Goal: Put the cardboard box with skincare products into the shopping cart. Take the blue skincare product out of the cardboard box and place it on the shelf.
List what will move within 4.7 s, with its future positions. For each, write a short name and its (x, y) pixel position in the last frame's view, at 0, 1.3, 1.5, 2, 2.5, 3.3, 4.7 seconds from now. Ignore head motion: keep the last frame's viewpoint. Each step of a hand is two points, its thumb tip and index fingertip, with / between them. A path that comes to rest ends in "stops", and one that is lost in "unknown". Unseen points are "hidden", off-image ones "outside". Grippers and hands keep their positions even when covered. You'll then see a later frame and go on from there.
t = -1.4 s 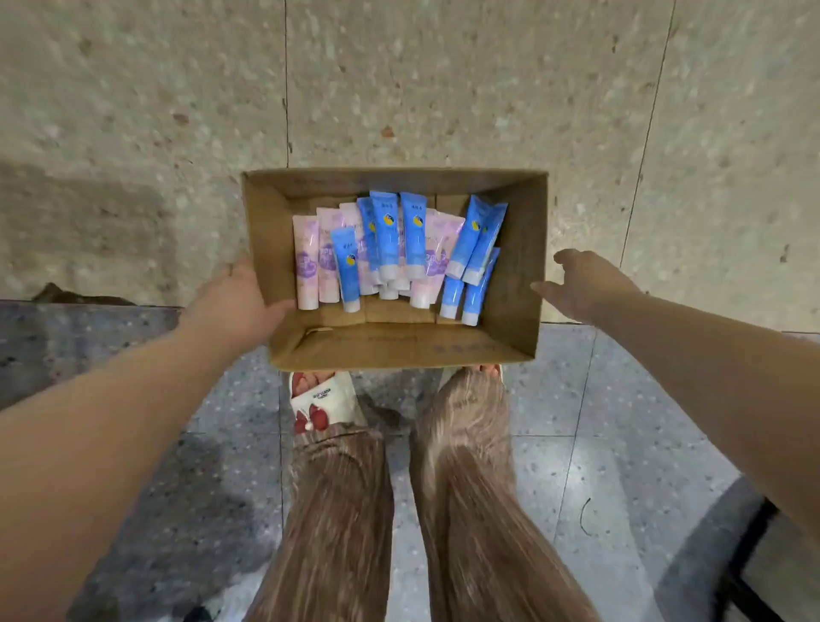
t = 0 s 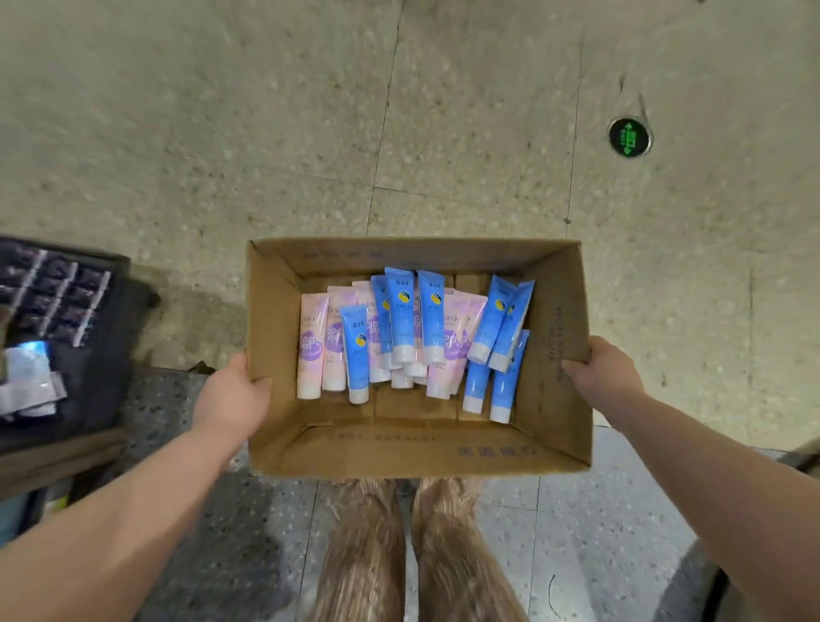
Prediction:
open cardboard box: (418, 357) hidden hidden hidden hidden outside outside
blue skincare tube: (356, 353) hidden hidden hidden hidden hidden outside
blue skincare tube: (432, 317) hidden hidden hidden hidden outside outside
blue skincare tube: (401, 314) hidden hidden hidden hidden outside outside
blue skincare tube: (511, 324) hidden hidden hidden hidden outside outside

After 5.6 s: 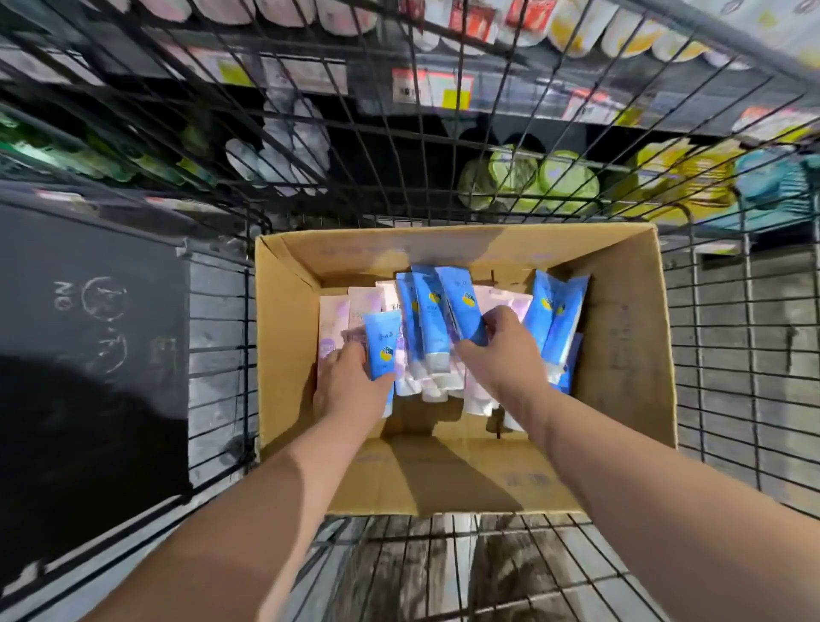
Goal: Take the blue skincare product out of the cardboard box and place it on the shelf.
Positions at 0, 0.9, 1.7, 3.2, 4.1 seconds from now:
blue skincare tube: (382, 357) (415, 469) hidden hidden hidden
blue skincare tube: (463, 312) (623, 438) hidden hidden hidden
left hand: (389, 370)/(368, 359) (429, 465)/(379, 407) unknown
right hand: (459, 340)/(477, 325) (574, 493)/(581, 428) unknown

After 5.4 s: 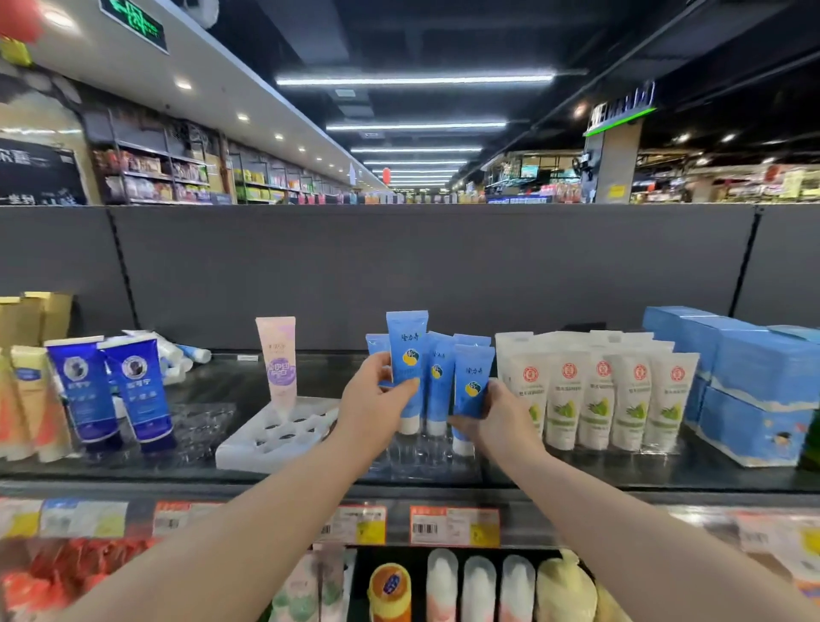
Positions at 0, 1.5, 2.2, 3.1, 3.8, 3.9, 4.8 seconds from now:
blue skincare tube: (409, 369) (437, 383) (436, 393) (428, 397) (428, 397) (428, 397) hidden
left hand: (416, 376)/(414, 357) (442, 388)/(439, 374) (440, 414)/(436, 392) (405, 388)/(393, 335) outside unknown
right hand: (447, 414)/(462, 389) (438, 339)/(435, 333) (443, 354)/(431, 337) (461, 391)/(479, 346) unknown

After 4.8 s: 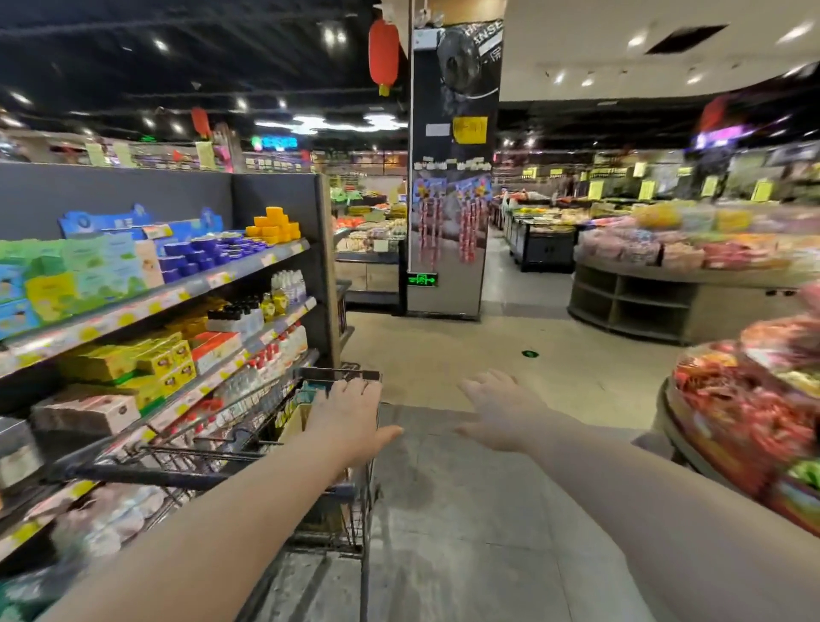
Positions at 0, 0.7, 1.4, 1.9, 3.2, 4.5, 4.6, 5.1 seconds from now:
blue skincare tube: hidden hidden hidden (327, 389) (304, 480) (269, 407) (266, 397) (253, 358)
blue skincare tube: hidden hidden hidden (336, 369) (322, 433) (279, 375) (273, 369) (249, 339)
left hand: (403, 423)/(378, 380) (412, 370)/(393, 352) (376, 359)/(350, 357) (325, 371)/(303, 373) (310, 462)/(301, 481) (279, 399)/(269, 403) (273, 388)/(262, 392) (260, 348)/(252, 350)
right hand: (447, 422)/(458, 380) (447, 355)/(452, 338) (399, 339)/(392, 329) (351, 350)/(341, 348) (324, 441)/(324, 433) (284, 375)/(280, 379) (277, 368)/(271, 372) (260, 335)/(250, 338)

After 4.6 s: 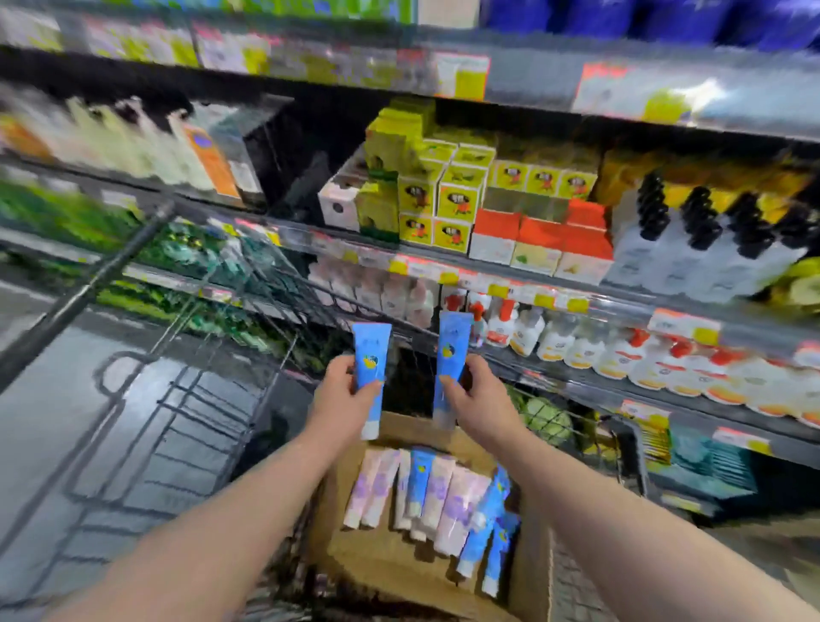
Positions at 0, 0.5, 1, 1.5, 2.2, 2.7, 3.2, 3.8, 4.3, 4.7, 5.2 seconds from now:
blue skincare tube: (370, 375) (23, 310) hidden hidden outside outside outside outside outside outside outside
blue skincare tube: (450, 365) (195, 273) outside outside outside outside outside outside outside outside outside
left hand: (378, 381)/(364, 364) (26, 313)/outside unknown
right hand: (442, 373)/(449, 363) (163, 291)/(177, 271) unknown

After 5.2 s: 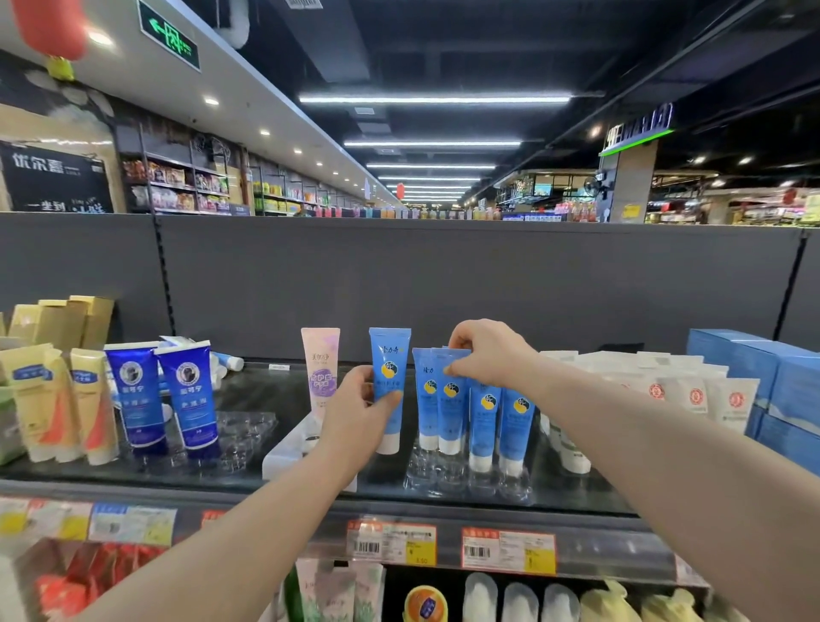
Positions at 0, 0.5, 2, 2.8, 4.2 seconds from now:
blue skincare tube: (388, 387) (396, 387) (430, 399) (425, 410) (405, 430)
left hand: (396, 387)/(386, 367) (405, 387)/(394, 366) (445, 496)/(437, 460) (446, 496)/(438, 460) outside/(732, 484)
right hand: (448, 364)/(451, 354) (448, 368)/(450, 354) (424, 365)/(423, 356) (425, 362)/(421, 358) outside

